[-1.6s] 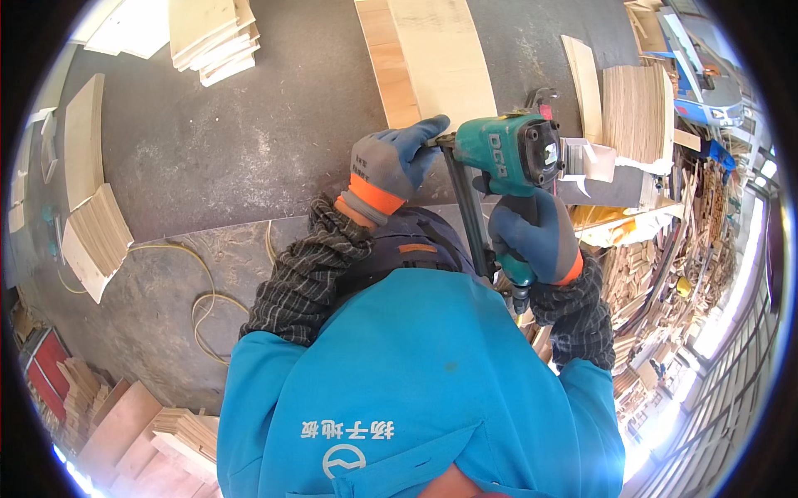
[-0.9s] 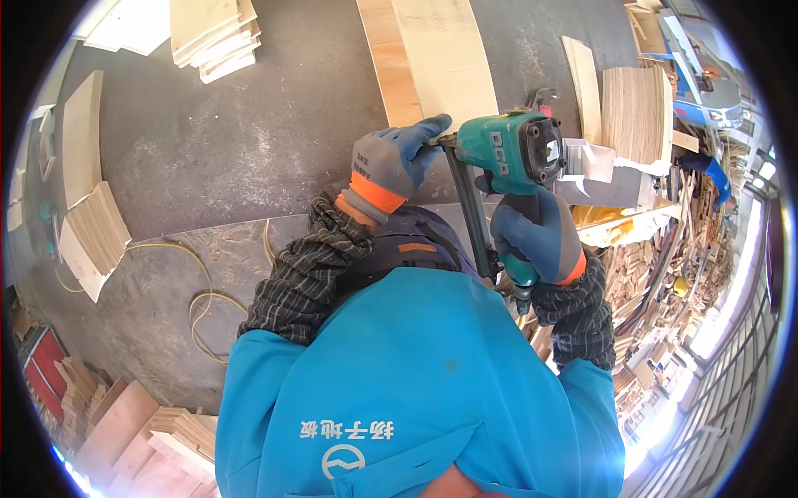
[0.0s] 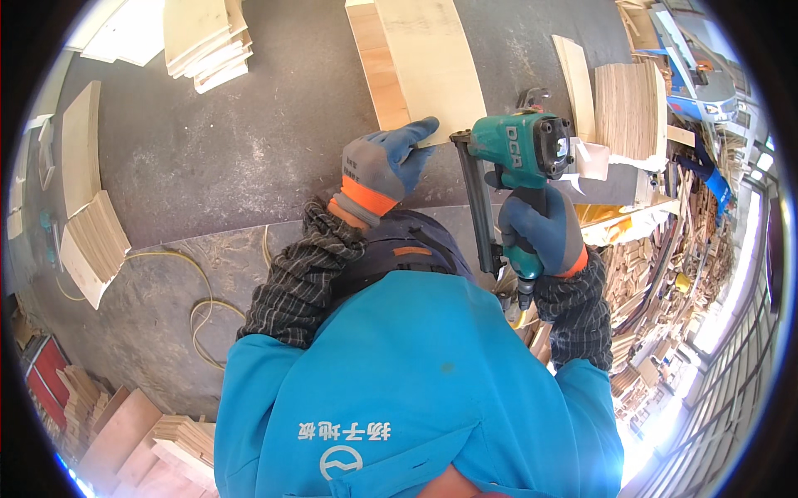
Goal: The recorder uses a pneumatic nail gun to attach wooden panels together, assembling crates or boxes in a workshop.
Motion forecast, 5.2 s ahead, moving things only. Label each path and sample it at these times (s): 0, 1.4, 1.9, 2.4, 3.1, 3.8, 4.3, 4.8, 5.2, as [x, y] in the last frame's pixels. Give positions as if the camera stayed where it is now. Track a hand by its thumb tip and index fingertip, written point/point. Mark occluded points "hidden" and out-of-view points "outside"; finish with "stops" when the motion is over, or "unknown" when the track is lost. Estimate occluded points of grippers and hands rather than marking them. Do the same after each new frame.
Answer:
teal pneumatic nail gun: [516, 172] [541, 171] [524, 159] [493, 146] [507, 152] stops
wooden box frame: [416, 67] [418, 65] [423, 49] [415, 48] [414, 95] [437, 92] [440, 100] [434, 98] [431, 97]
rectangular plywood panel: [81, 147] [81, 147] [81, 147] [81, 147] [81, 147] [81, 147] [77, 154] [75, 119] [48, 150]
left hand: [430, 149]/[433, 124] [430, 146]/[431, 125] [420, 160]/[404, 109] [403, 88]/[397, 80] [355, 145]/[342, 129] [122, 155]/[107, 162] [102, 169]/[88, 176] [90, 138]/[86, 139] [51, 196]/[54, 197]
right hand: [515, 205]/[497, 181] [539, 198]/[521, 178] [518, 177]/[524, 172] [487, 166]/[505, 148] [467, 152]/[469, 144] [483, 139]/[493, 134] [492, 146]/[517, 128] [478, 144]/[499, 134] [481, 145]/[489, 142]

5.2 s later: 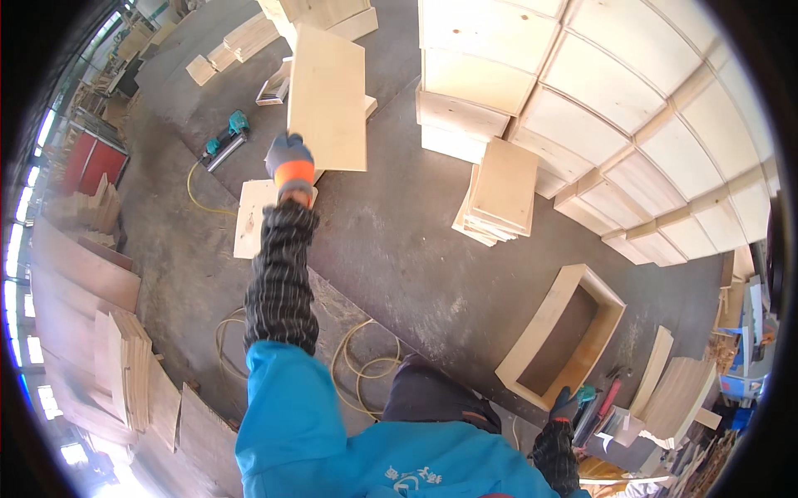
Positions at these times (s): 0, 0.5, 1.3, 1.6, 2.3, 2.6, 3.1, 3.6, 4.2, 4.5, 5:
wooden box frame: [564, 337] [557, 325] [569, 340] [569, 340] hidden hidden hidden hidden [590, 330] [594, 332] hidden
rectangular plywood panel: [328, 100] [516, 288] [579, 338] [578, 339] [582, 341] [580, 341] [576, 342] [583, 336] [594, 327] stops
left hand: [297, 134]/[294, 134] [446, 337]/[457, 333] [514, 370]/[518, 334] [509, 381]/[520, 343] [519, 380]/[527, 353] [510, 377]/[521, 353] [499, 382]/[510, 349] [515, 368]/[521, 348] [538, 352]/[545, 335] [540, 361]/[548, 338] [566, 372]/[582, 357]
right hand: [569, 389]/[573, 388] [557, 375]/[556, 376] [540, 412]/[566, 396] [541, 408]/[567, 391] [543, 407]/[561, 392] [543, 410]/[561, 396] [542, 411]/[556, 398] [553, 404]/[565, 391] [579, 386]/[585, 373] [579, 387]/[585, 374] [578, 403]/[594, 389]

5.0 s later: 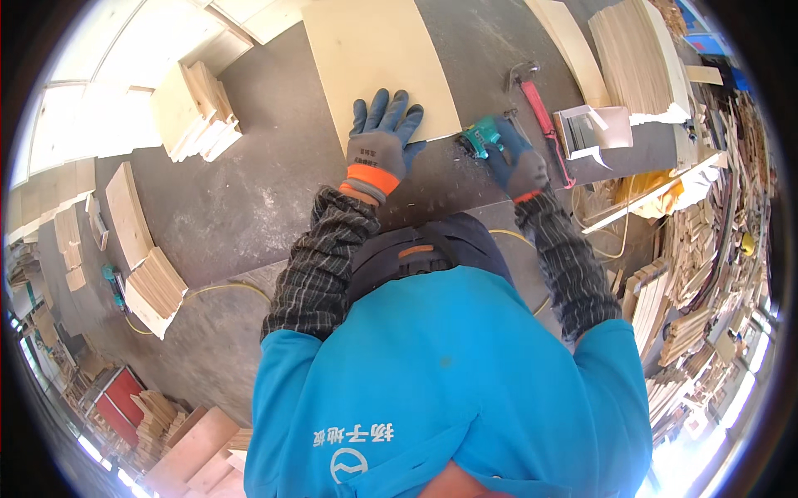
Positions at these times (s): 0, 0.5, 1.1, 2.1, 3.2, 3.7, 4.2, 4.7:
teal pneumatic nail gun: [491, 139] [491, 139] [491, 139] [500, 145] [477, 145] [472, 146] [493, 163] [395, 177]
rectangular plywood panel: [379, 70] [380, 71] [377, 74] [381, 72] [381, 79] [385, 81] stops
left hand: [422, 139]/[419, 109] [423, 140]/[420, 109] [422, 140]/[419, 109] [427, 139]/[421, 111] [428, 139]/[424, 111] [430, 138]/[425, 111] [422, 152]/[416, 117] [363, 159]/[356, 136]
right hand: [489, 151]/[491, 120] [481, 159]/[503, 121] [458, 137]/[446, 108] [505, 176]/[520, 143] [500, 187]/[490, 169] [501, 185]/[491, 166] [526, 200]/[513, 201] [457, 209]/[455, 210]

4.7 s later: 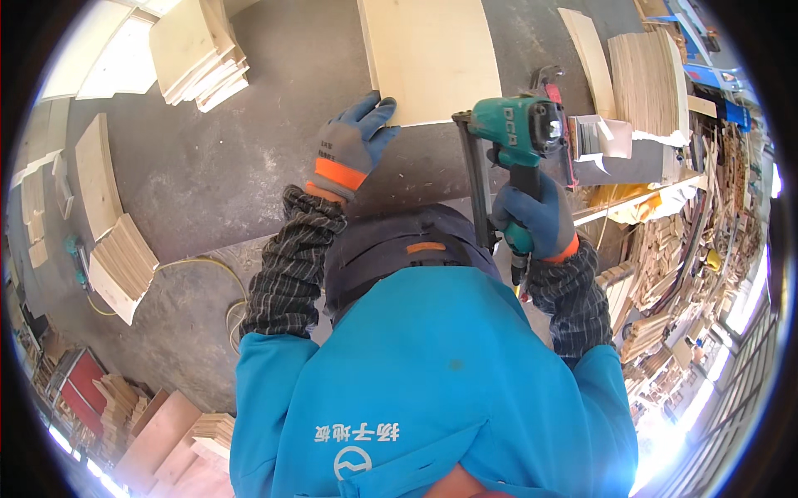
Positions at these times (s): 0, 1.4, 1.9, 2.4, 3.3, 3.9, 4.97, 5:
teal pneumatic nail gun: [514, 152] [460, 144] [474, 141] [501, 144] [525, 149] [528, 147] [554, 150] [570, 160]
left hand: [394, 128]/[391, 102] [400, 128]/[396, 105] [399, 127]/[397, 105] [398, 128]/[395, 106] [398, 128]/[394, 104] [398, 128]/[393, 106] [329, 111]/[322, 99] [330, 103]/[321, 94]
right hand: [513, 194]/[504, 195] [466, 188]/[456, 163] [479, 183]/[469, 162] [499, 188]/[492, 184] [520, 186]/[508, 178] [526, 180]/[514, 185] [508, 156]/[529, 135] [500, 152]/[519, 133]

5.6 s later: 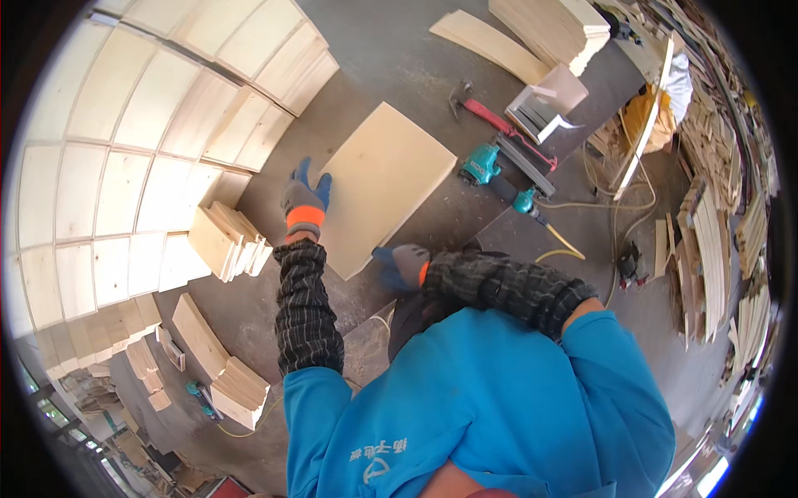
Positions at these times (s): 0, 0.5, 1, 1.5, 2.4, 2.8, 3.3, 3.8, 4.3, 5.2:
teal pneumatic nail gun: [497, 176] [497, 176] [497, 176] [497, 176] [522, 156] [494, 157] [493, 157] [492, 164] [479, 173] [473, 186]
rectangular plywood panel: [378, 184] [373, 182] [373, 185] [377, 180] [369, 186] [369, 188] [369, 189] [368, 190] [368, 191] [366, 197]
left hand: [331, 175]/[312, 163] [411, 211]/[396, 183] [413, 209]/[399, 185] [426, 195]/[409, 181] [422, 196]/[406, 184] [423, 197]/[407, 184] [424, 196]/[408, 183] [425, 196]/[407, 182] [426, 195]/[410, 181] [418, 208]/[400, 192]
right hand: [385, 273]/[379, 250] [466, 167]/[457, 143] [464, 165]/[443, 148] [488, 164]/[469, 145] [529, 180]/[526, 177] [505, 182]/[502, 177] [503, 182]/[501, 177] [503, 190]/[499, 185] [489, 200]/[485, 192] [483, 213]/[479, 202]

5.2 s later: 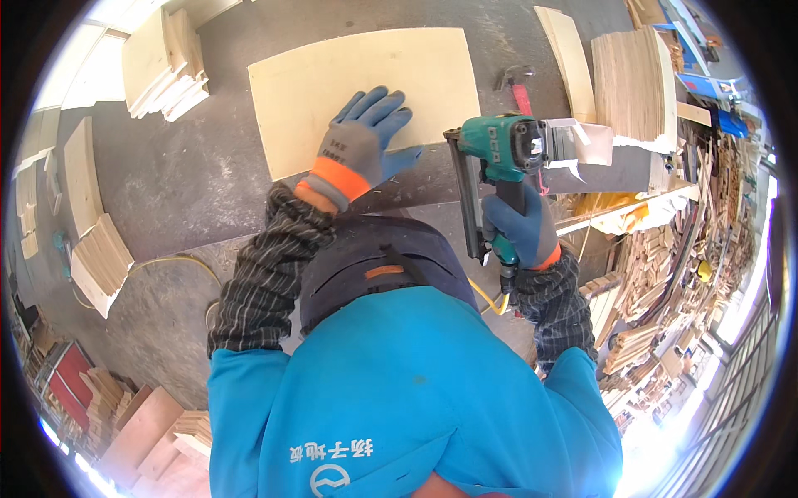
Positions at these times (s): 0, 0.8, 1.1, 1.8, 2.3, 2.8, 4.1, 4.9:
teal pneumatic nail gun: [497, 168] [482, 175] [472, 148] [457, 148] [453, 158] [421, 154] [440, 157] [413, 149]
rectangular plywood panel: [365, 97] [362, 81] [363, 78] [362, 78] [359, 80] [358, 78] [358, 77] [384, 67]
left hand: [413, 145]/[405, 117] [380, 136]/[382, 105] [386, 131]/[385, 100] [387, 129]/[384, 101] [315, 146]/[296, 104] [309, 146]/[295, 112] [311, 147]/[298, 113] [347, 137]/[331, 103]
right hand: [491, 201]/[485, 185] [470, 209]/[467, 196] [466, 181]/[466, 183] [449, 182]/[452, 185] [446, 192]/[445, 189] [413, 188]/[417, 182] [437, 186]/[437, 198] [412, 183]/[417, 196]

